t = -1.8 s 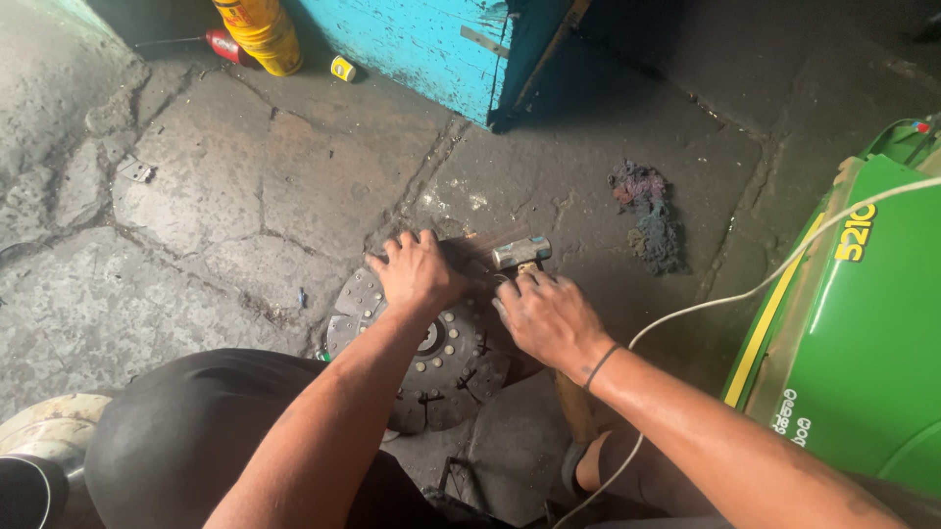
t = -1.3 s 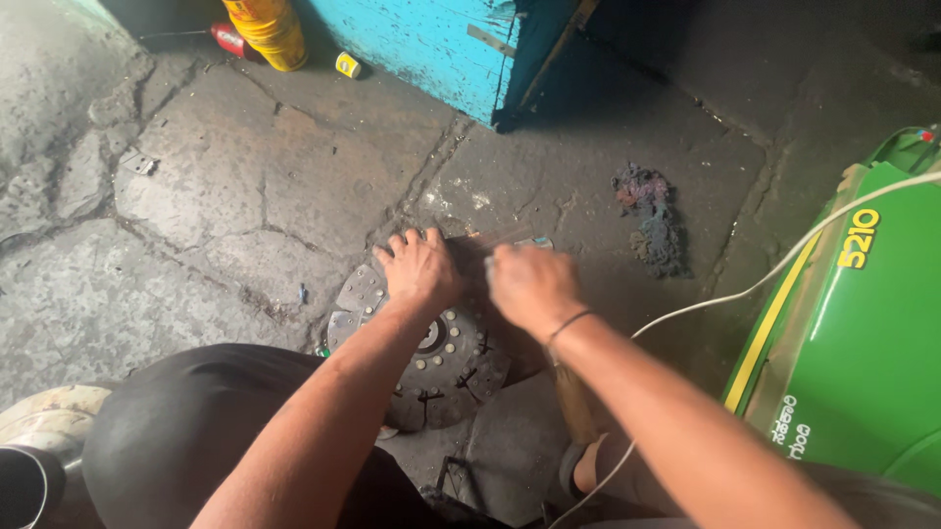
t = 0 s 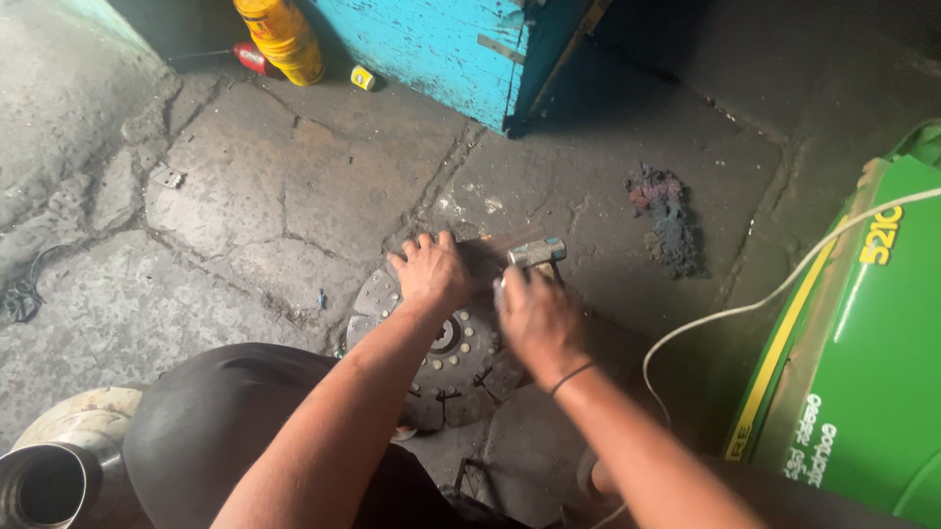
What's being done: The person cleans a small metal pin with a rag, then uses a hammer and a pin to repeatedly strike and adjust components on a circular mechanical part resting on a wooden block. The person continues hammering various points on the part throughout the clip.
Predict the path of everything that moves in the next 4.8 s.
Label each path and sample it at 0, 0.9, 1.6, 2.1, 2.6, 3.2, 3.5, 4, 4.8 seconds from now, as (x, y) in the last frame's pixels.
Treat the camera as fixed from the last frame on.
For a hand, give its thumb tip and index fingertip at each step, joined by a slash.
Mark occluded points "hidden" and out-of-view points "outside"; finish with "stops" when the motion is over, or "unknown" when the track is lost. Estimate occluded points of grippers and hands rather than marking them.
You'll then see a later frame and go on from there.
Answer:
round metal clutch disc: (438, 338) (438, 330) (446, 328) (446, 326) (409, 323) (416, 328) (425, 331) (437, 327) (437, 331)
small metal pin punch: (498, 289) (525, 277) (533, 270) (568, 268) (520, 320) (526, 345) (523, 339) (524, 314) (522, 289)
left hand: (495, 282)/(440, 235) (465, 246)/(419, 241) (440, 236)/(406, 259) (437, 231)/(402, 256) (397, 243)/(388, 244) (404, 231)/(386, 258) (424, 234)/(394, 257) (433, 234)/(395, 252) (446, 241)/(410, 262)
right hand: (507, 275)/(521, 281) (539, 265)/(543, 266) (559, 257)/(548, 270) (577, 265)/(578, 269) (534, 287)/(533, 292) (531, 311)/(535, 329) (530, 304)/(526, 320) (550, 287)/(532, 297) (529, 286)/(539, 287)

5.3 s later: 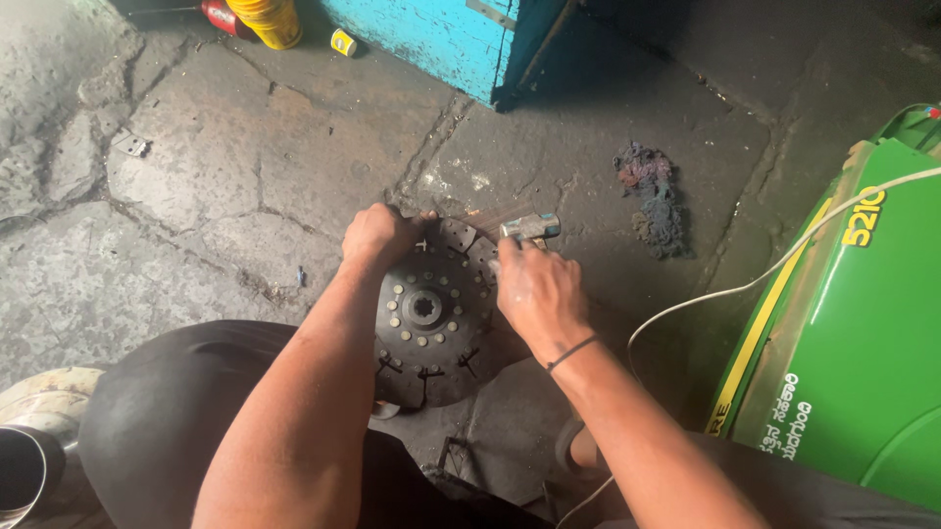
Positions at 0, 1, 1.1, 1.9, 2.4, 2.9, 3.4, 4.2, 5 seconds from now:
small metal pin punch: (503, 235) (477, 248) (475, 250) (488, 251) (493, 257) (537, 270) (579, 282) (579, 282) (589, 234)
hammer with wooden handle: (540, 257) (540, 257) (540, 257) (577, 288) (574, 325) (573, 368) (600, 311) (510, 375) (510, 375)
left hand: (433, 217)/(393, 232) (480, 268)/(478, 255) (488, 270)/(478, 258) (499, 274)/(484, 266) (491, 271)/(488, 261) (477, 294)/(476, 295) (497, 291)/(467, 251) (476, 284)/(462, 242) (486, 281)/(455, 258)
right hand: (502, 261)/(511, 258) (494, 259)/(499, 248) (512, 259)/(523, 243) (542, 264)/(555, 279) (540, 284)/(547, 304) (538, 315)/(548, 340) (581, 285)/(585, 298) (551, 317)/(561, 322) (578, 247)/(580, 248)

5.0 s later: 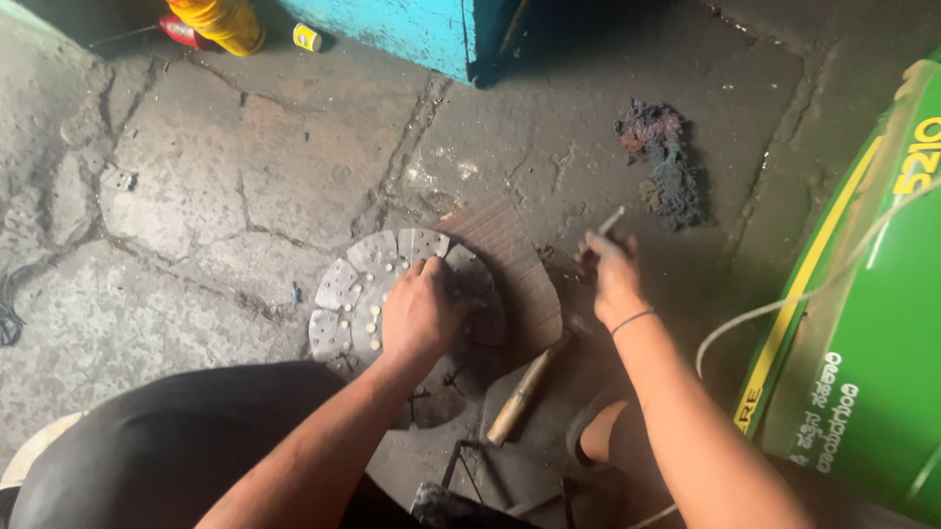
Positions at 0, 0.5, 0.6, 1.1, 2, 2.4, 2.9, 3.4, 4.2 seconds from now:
small metal pin punch: (607, 225) (501, 248) (500, 251) (482, 245) (470, 259) (464, 259) (476, 256) hidden hidden
hammer with wooden handle: (534, 376) (534, 376) (534, 376) (534, 376) (536, 369) (558, 375) (666, 285) (549, 388) (553, 392)
left hand: (480, 304)/(442, 280) (476, 295)/(452, 284) (467, 302)/(453, 281) (483, 276)/(478, 259) (478, 285)/(455, 273) (470, 285)/(450, 277) (480, 290)/(459, 276) (478, 301)/(470, 288) (478, 306)/(466, 279)
right hand: (595, 241)/(598, 241) (490, 277)/(493, 269) (489, 282)/(491, 271) (488, 282)/(487, 270) (523, 365)/(535, 384) (554, 342)/(556, 350) (632, 257)/(641, 266) (506, 361)/(549, 341) (512, 356)/(552, 344)

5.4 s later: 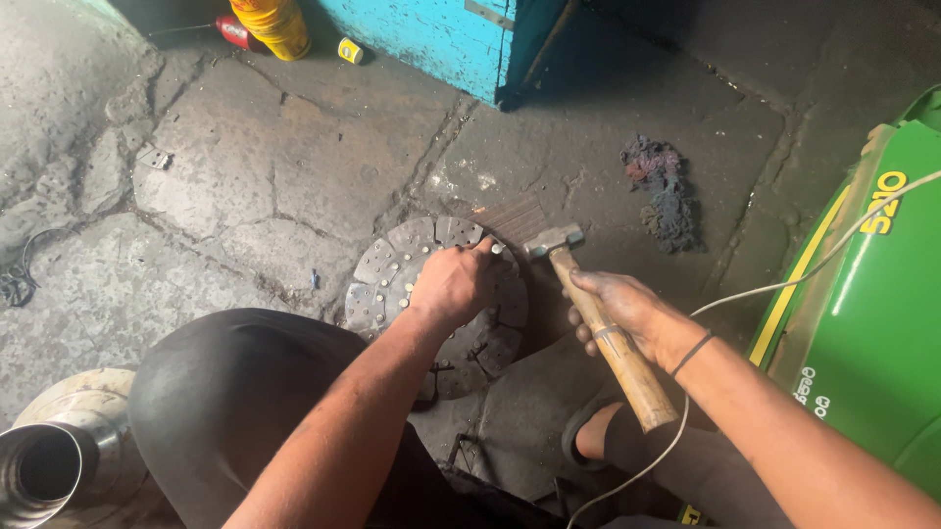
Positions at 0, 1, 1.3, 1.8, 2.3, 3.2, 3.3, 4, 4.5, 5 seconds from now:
small metal pin punch: (494, 250) (500, 254) (664, 206) (664, 206) (664, 206) (664, 206) (664, 206) (610, 232) (551, 246) (533, 270)
hammer with wooden handle: (600, 322) (567, 315) (598, 361) (595, 293) (561, 282) (561, 282) (561, 282) (561, 282) hidden hidden
left hand: (502, 273)/(486, 253) (497, 289)/(490, 274) (491, 280)/(494, 274) (511, 293)/(493, 264) (504, 293)/(488, 269) (497, 298)/(481, 273) (497, 297)/(480, 272) (500, 294)/(481, 268) (503, 289)/(486, 252) (493, 290)/(490, 257)
right hand: (574, 274)/(567, 298) (553, 314)/(581, 286) (555, 339)/(574, 309) (592, 271)/(597, 274) (615, 289)/(627, 280) (608, 293)/(620, 268) (600, 289)/(608, 258) (595, 255)/(600, 258) (532, 252)/(526, 242) (526, 260)/(522, 252)

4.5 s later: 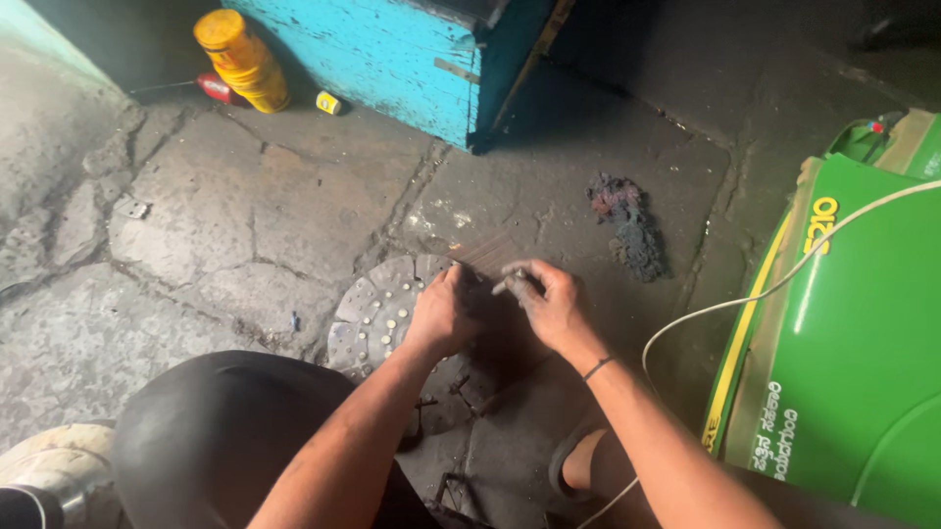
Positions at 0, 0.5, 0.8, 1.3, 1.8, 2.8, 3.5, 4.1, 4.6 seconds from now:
small metal pin punch: (507, 282) (488, 306) (491, 307) (483, 299) (483, 268) (500, 254) (505, 295) (488, 300) (475, 304)
hammer with wooden handle: hidden hidden hidden hidden (575, 342) (583, 368) (680, 219) (575, 357) (622, 284)
left hand: (485, 320)/(467, 284) (476, 321)/(472, 289) (475, 321)/(472, 289) (483, 297)/(480, 290) (485, 292)/(467, 291) (481, 284)/(465, 289) (494, 296)/(481, 284) (483, 314)/(490, 291) (497, 309)/(488, 297)
right hand: (511, 283)/(505, 274) (505, 291)/(502, 284) (507, 289)/(506, 284) (495, 295)/(487, 272) (575, 348)/(578, 349) (574, 357)/(580, 372) (646, 243)/(654, 225) (532, 336)/(565, 337) (539, 319)/(556, 304)

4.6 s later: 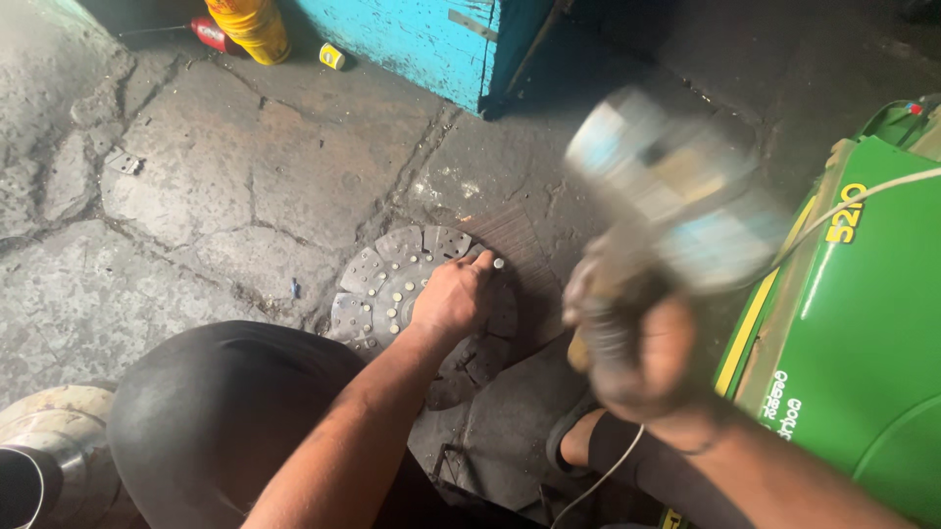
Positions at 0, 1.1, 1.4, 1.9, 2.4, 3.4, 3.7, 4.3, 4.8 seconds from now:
small metal pin punch: (496, 264) (478, 248) (488, 255) (494, 257) (482, 246) (496, 254) (500, 256) (468, 238) (480, 246)
hammer with wooden handle: (640, 257) (593, 340) (587, 330) (588, 320) (588, 327) (578, 342) (686, 191) (591, 335) (568, 334)
left hand: (496, 281)/(487, 268) (487, 276)/(476, 259) (499, 272)/(483, 262) (492, 275)/(483, 261) (490, 272)/(479, 256) (496, 276)/(491, 259) (499, 277)/(488, 256) (481, 249)/(476, 262) (493, 275)/(481, 268)
right hand: (554, 289)/(570, 274) (559, 295)/(565, 315) (549, 297)/(561, 312) (554, 282)/(565, 288) (553, 293)/(570, 313) (533, 297)/(555, 316) (617, 262)/(612, 250) (559, 280)/(565, 315) (530, 302)/(557, 320)

